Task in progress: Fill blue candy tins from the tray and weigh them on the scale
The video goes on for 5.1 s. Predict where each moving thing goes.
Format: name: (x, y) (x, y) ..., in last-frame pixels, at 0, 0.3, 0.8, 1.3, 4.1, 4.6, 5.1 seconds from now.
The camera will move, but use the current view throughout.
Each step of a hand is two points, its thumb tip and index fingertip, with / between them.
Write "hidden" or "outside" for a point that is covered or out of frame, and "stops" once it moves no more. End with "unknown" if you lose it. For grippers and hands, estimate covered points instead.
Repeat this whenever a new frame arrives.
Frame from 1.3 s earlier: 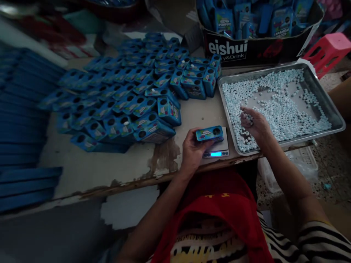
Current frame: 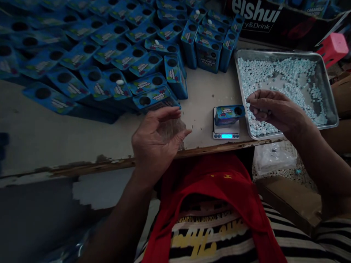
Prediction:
blue candy tin: (156, 101) (156, 101) (156, 101) (156, 101) (221, 117) (229, 121) (229, 121)
left hand: (193, 130)/(179, 110) (198, 129)/(185, 110) (198, 130)/(184, 108) (200, 130)/(194, 115) unknown
right hand: (247, 101)/(250, 103) (245, 94)/(250, 99) (230, 116)/(238, 107) (266, 106)/(269, 103) (227, 117)/(231, 119) (263, 130)/(268, 103) (271, 92)/(273, 97)

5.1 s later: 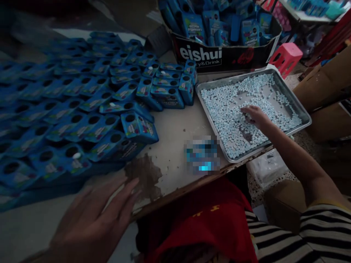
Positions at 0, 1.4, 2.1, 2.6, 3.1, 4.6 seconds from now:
blue candy tin: (201, 152) (209, 114) (221, 119) (198, 144) (202, 143) (202, 143)
left hand: (136, 196)/(136, 178) (217, 121)/(226, 123) (216, 115)/(225, 114) (203, 150)/(188, 140) (147, 173)/(135, 160) (180, 165)/(165, 146)
right hand: (239, 109)/(243, 112) (234, 106)/(225, 115) (228, 117)/(226, 115) (223, 119)/(224, 117) (232, 123)/(235, 122) (205, 147)/(200, 142)

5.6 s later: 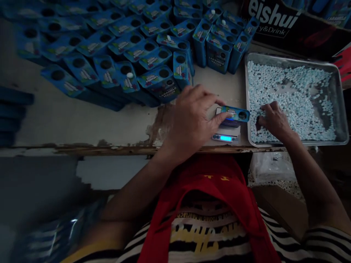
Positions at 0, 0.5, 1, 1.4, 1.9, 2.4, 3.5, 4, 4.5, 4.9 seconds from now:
blue candy tin: (234, 115) (234, 115) (234, 115) (234, 115) (239, 115) outside hidden hidden hidden hidden
blue candy tin: (160, 83) (160, 83) (160, 83) (160, 83) (160, 83) (160, 83) (198, 96) (230, 114) stops
left hand: (228, 113)/(223, 106) (229, 112)/(229, 111) (249, 101)/(252, 100) (234, 94)/(235, 76) (236, 121)/(244, 94) unknown
right hand: (260, 120)/(260, 110) (268, 109)/(270, 110) (273, 112)/(274, 111) (276, 113)/(272, 109) (261, 118)/(262, 114) (185, 89)/(186, 91) (209, 97)/(211, 101) (251, 118)/(256, 112) (265, 116)/(266, 115) (273, 110)/(276, 111)

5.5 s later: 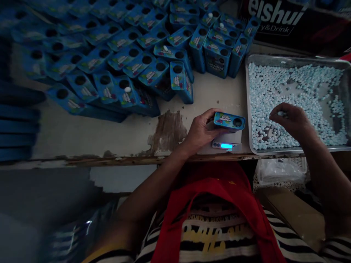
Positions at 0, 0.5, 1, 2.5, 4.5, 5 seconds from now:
blue candy tin: (229, 122) (269, 112) (237, 119) (221, 143) hidden hidden
left hand: (231, 129)/(224, 116) (255, 106)/(269, 106) (237, 127)/(228, 112) (220, 145)/(228, 136) unknown
right hand: (267, 117)/(270, 117) (273, 102)/(263, 104) (272, 117)/(267, 112) (209, 80)/(207, 74) (261, 136)/(270, 112) (276, 115)/(277, 112)

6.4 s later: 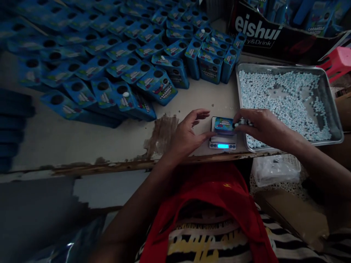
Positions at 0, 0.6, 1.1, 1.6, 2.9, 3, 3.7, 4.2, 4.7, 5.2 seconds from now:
blue candy tin: (225, 126) (225, 126) (225, 126) (225, 126) (225, 126) (225, 126) (225, 126) (232, 124) (230, 121) hidden
left hand: (219, 132)/(208, 112) (205, 126)/(197, 113) (221, 118)/(221, 118) (237, 123)/(239, 118) (219, 114)/(217, 117) (221, 114)/(219, 116) (238, 124)/(239, 121) (233, 136)/(239, 114) (231, 129)/(235, 117) unknown
right hand: (236, 127)/(234, 126) (273, 98)/(282, 102) (266, 113)/(267, 113) (263, 117)/(261, 116) (272, 112)/(269, 114) (272, 112)/(269, 115) (272, 102)/(273, 115) (261, 84)/(263, 99) (244, 84)/(246, 89) (149, 92)/(140, 88)

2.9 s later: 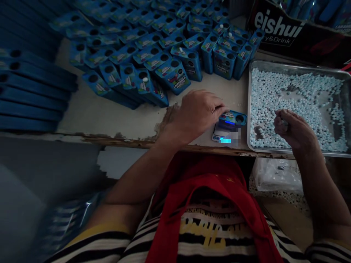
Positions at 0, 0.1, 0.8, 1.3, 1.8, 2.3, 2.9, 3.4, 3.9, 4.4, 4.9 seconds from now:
blue candy tin: (233, 119) (233, 119) (233, 119) (237, 120) (235, 116) outside (36, 51) hidden hidden hidden hidden
blue candy tin: (150, 86) (150, 86) (150, 86) (150, 86) (150, 86) (150, 86) (180, 98) (227, 122) stops
left hand: (226, 108)/(223, 111) (227, 108)/(225, 110) (242, 120)/(243, 117) (237, 132)/(245, 110) (235, 125)/(241, 113) outside (64, 62)/(41, 38) unknown
right hand: (279, 111)/(277, 115) (279, 112)/(277, 115) (281, 102)/(281, 116) (272, 82)/(273, 99) (253, 79)/(255, 86) (165, 80)/(159, 76) (188, 98)/(192, 99) (241, 121)/(243, 124) (268, 114)/(269, 118) (246, 100)/(250, 106) (234, 111)/(237, 115)

